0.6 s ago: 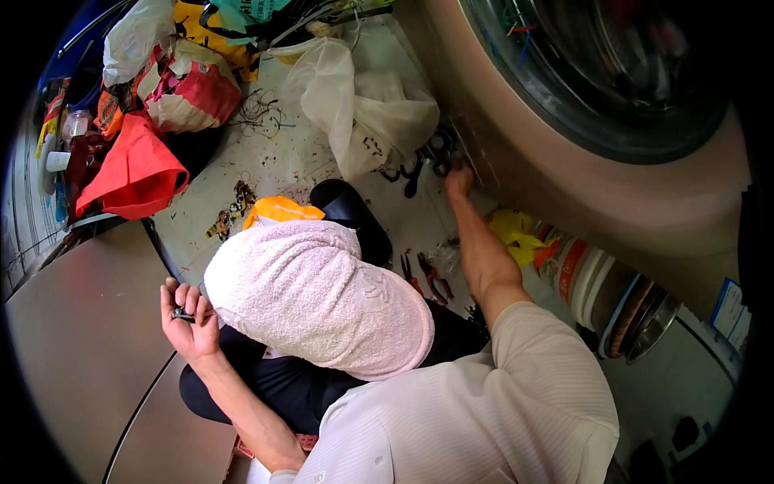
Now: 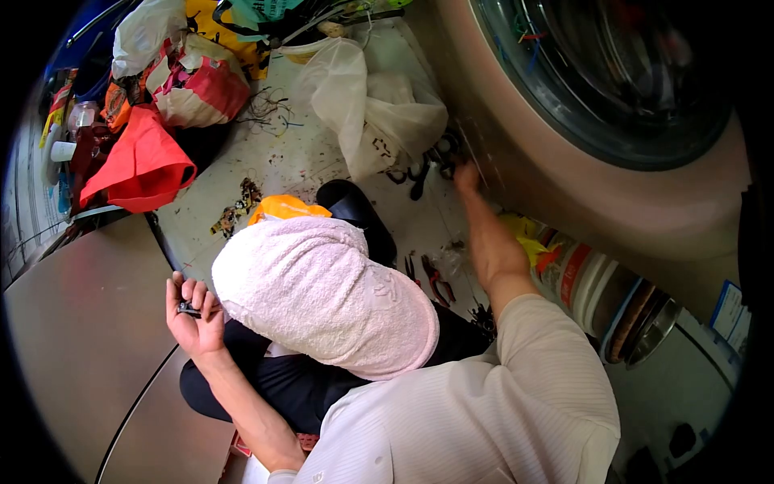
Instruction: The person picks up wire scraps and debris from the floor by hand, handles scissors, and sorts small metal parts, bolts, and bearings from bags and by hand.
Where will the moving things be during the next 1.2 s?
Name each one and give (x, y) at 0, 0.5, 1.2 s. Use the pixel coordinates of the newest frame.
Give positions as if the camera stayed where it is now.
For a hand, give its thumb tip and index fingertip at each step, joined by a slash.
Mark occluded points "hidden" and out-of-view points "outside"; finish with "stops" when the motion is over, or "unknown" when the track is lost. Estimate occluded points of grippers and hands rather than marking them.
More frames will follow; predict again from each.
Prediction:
handful of small metal parts and bolts: (189, 310) (188, 311) (170, 329)
left hand: (167, 282)/(176, 274) (168, 285)/(175, 277) (142, 325)/(135, 297)
right hand: (457, 153)/(464, 154) (461, 163)/(463, 165) (444, 161)/(441, 164)

